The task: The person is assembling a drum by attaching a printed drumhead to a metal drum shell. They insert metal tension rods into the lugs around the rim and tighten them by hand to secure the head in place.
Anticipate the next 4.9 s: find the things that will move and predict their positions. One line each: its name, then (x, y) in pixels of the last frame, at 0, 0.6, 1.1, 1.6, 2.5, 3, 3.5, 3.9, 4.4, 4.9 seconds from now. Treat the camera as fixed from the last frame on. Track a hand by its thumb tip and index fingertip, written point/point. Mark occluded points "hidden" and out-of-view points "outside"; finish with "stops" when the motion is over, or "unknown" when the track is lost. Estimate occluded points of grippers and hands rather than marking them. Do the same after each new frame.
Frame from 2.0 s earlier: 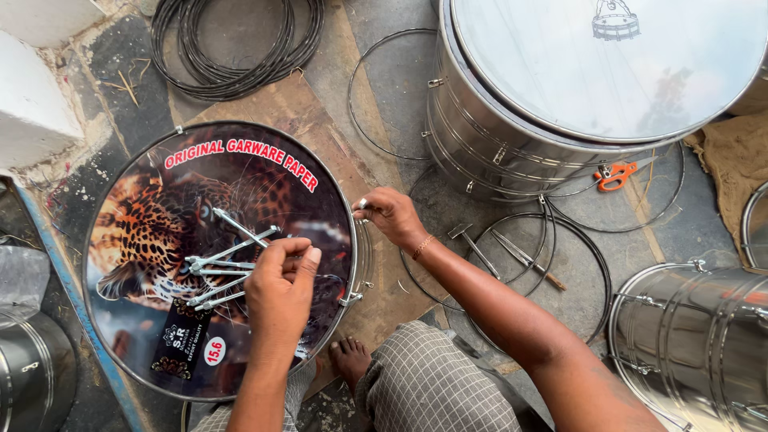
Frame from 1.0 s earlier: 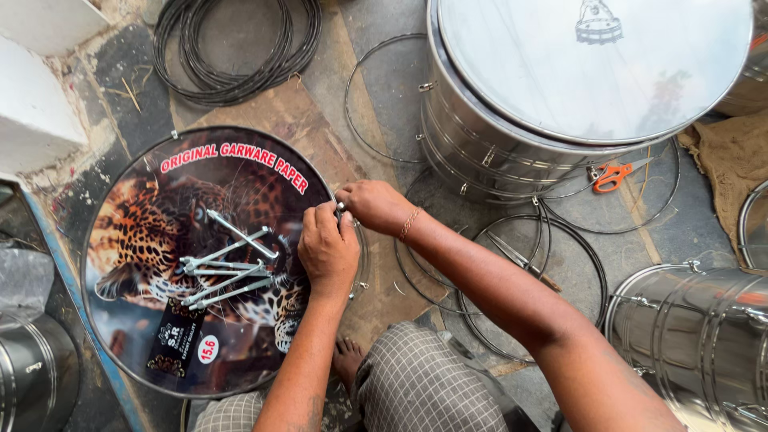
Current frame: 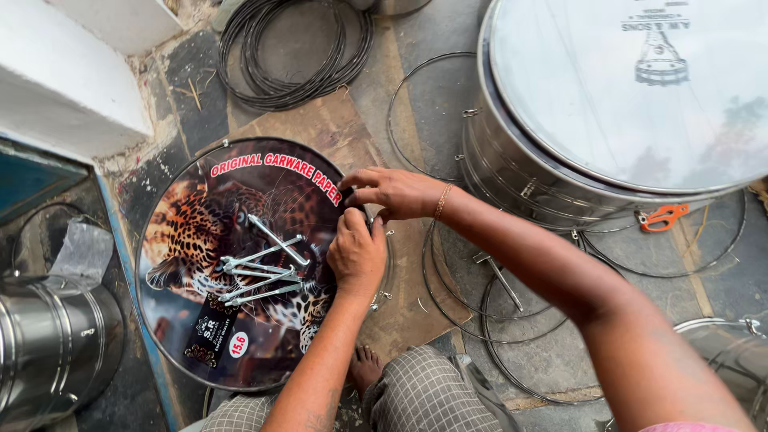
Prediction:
drum with leopard-print head: (252, 264) (255, 261) (260, 267) (264, 260) (258, 264) (250, 263) (233, 259) (204, 290) stops
metal tension rod: hidden hidden hidden hidden hidden hidden hidden hidden (191, 292) (169, 290)
left hand: (382, 219)/(361, 221) (372, 218)/(360, 218) (416, 205)/(405, 177) (427, 227)/(407, 190) (428, 229)/(403, 193) (294, 179)/(287, 151) (147, 284)/(141, 282) (211, 313)/(202, 324) (195, 289)/(213, 272) (197, 276)/(201, 278)
right hand: (379, 225)/(348, 204) (386, 228)/(376, 191) (383, 236)/(382, 228) (389, 233)/(384, 227) (386, 234)/(383, 237) (395, 247)/(394, 245) (364, 203)/(373, 196) (234, 206)/(224, 205) (241, 284)/(246, 274) (232, 325)/(194, 304)

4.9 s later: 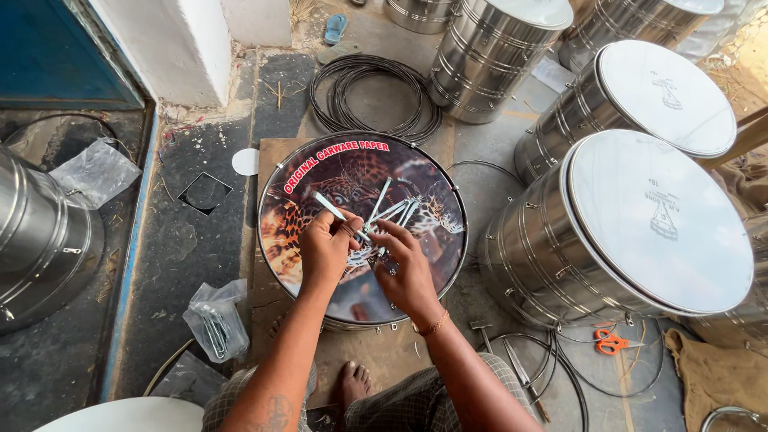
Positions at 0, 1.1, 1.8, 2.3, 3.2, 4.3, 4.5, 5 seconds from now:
drum with leopard-print head: (362, 230) (362, 230) (379, 216) (376, 215) (363, 215) (373, 215) (370, 215) (362, 220)
metal tension rod: (342, 217) (446, 204) (445, 304) (449, 302) (457, 265) (449, 266) hidden hidden
left hand: (362, 217)/(356, 221) (406, 227)/(393, 225) (450, 245)/(440, 241) (448, 248)/(439, 244) (447, 288)/(443, 251) (462, 244)/(458, 241) (501, 243)/(497, 217) (496, 260)/(490, 225)
right hand: (384, 263)/(375, 233) (454, 242)/(448, 228) (449, 315)/(442, 309) (454, 314)/(445, 308) (447, 265)/(455, 262) (446, 272)/(459, 267) (445, 270)/(447, 259) (478, 257)/(488, 249)

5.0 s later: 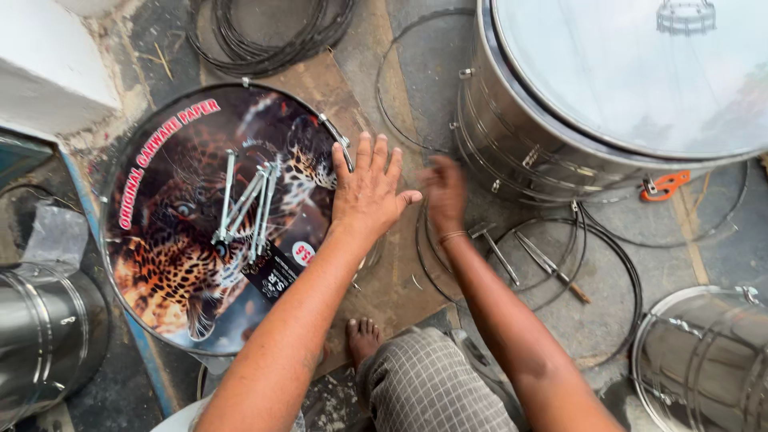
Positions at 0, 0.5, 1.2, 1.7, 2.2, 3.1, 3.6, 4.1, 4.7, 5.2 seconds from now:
metal tension rod: hidden hidden hidden hidden hidden hidden (219, 217) (171, 257) (132, 258) (118, 261)
left hand: (416, 192)/(396, 145) (420, 195)/(396, 147) (420, 195)/(396, 149) (424, 197)/(399, 148) (427, 197)/(403, 149) (259, 218)/(253, 207) (97, 345)/(99, 327) outside (143, 253)/(149, 252) (138, 252)/(143, 252)
right hand: (415, 181)/(425, 165) (393, 229)/(401, 201) (384, 230)/(388, 211) (376, 239)/(379, 217) (379, 231)/(379, 222) (383, 206)/(387, 201) (225, 229)/(237, 215) (187, 266)/(194, 258) (192, 277)/(178, 244) (213, 277)/(169, 268)

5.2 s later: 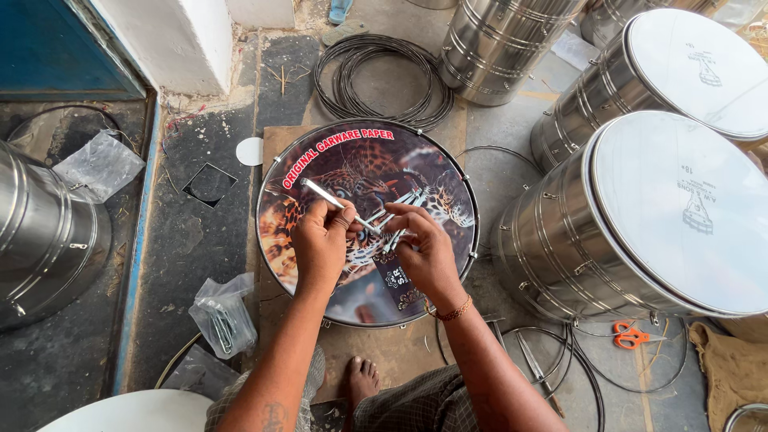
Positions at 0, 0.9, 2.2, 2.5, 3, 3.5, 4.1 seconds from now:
drum with leopard-print head: (367, 223) (365, 222) (365, 205) (365, 206) (362, 206) (361, 209) (375, 206)
metal tension rod: (340, 206) (478, 198) (458, 289) (462, 283) (451, 258) (464, 249) (473, 242)
left hand: (352, 207)/(352, 209) (278, 205)/(254, 201) (467, 244)/(453, 241) (465, 242)/(452, 239) (464, 252)/(451, 236) (463, 251)/(450, 235) (484, 238)/(478, 228)
right hand: (401, 247)/(384, 227) (474, 237)/(480, 236) (460, 306)/(450, 297) (468, 295)/(456, 288) (447, 262)/(452, 246) (462, 253)/(468, 245) (463, 253)/(464, 247)

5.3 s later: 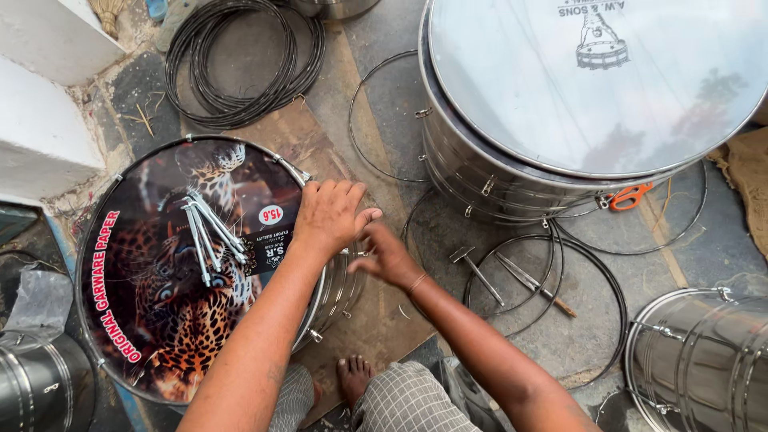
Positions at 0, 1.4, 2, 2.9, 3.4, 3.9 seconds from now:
drum with leopard-print head: (202, 270) (249, 221) (188, 278) (157, 295) stops
metal tension rod: hidden hidden hidden (245, 230) (176, 297) (138, 312)
left hand: (378, 214)/(362, 188) (374, 219)/(355, 193) (380, 221)/(357, 212) (177, 304)/(175, 297) (233, 287)/(232, 285) (193, 296)/(194, 300)
right hand: (357, 258)/(364, 235) (344, 267)/(349, 251) (360, 252)/(350, 253) (253, 240)/(263, 230) (214, 321)/(220, 309) (208, 341)/(179, 321)

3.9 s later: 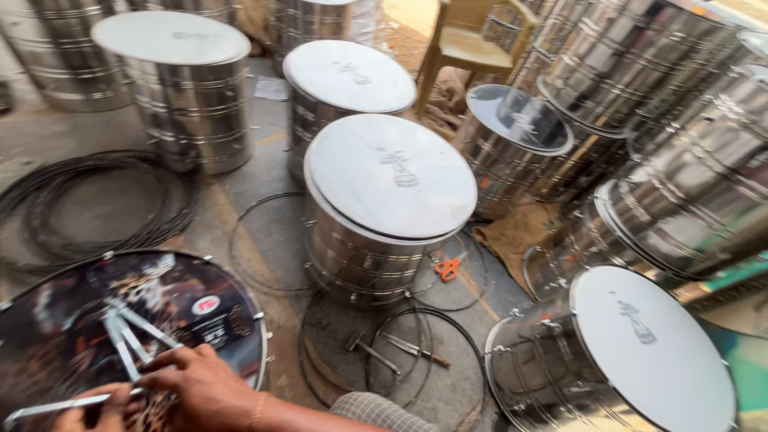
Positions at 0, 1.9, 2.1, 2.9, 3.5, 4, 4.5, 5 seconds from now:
drum with leopard-print head: (126, 348) (126, 339) (102, 346) (93, 356) (90, 355) (95, 352) stops
metal tension rod: (72, 404) (216, 260) (243, 241) (261, 352) (268, 353) (263, 344) (262, 349) (254, 358)
left hand: (128, 384)/(125, 392) (114, 367)/(99, 382) (50, 414)/(27, 430) (239, 349)/(218, 337) stops
right hand: (171, 406)/(143, 387) (233, 287)/(232, 278) (253, 275)/(254, 262) (263, 364)/(263, 364) (266, 360)/(271, 360) (263, 350)/(264, 353) (264, 351)/(262, 355) (252, 377)/(258, 372)

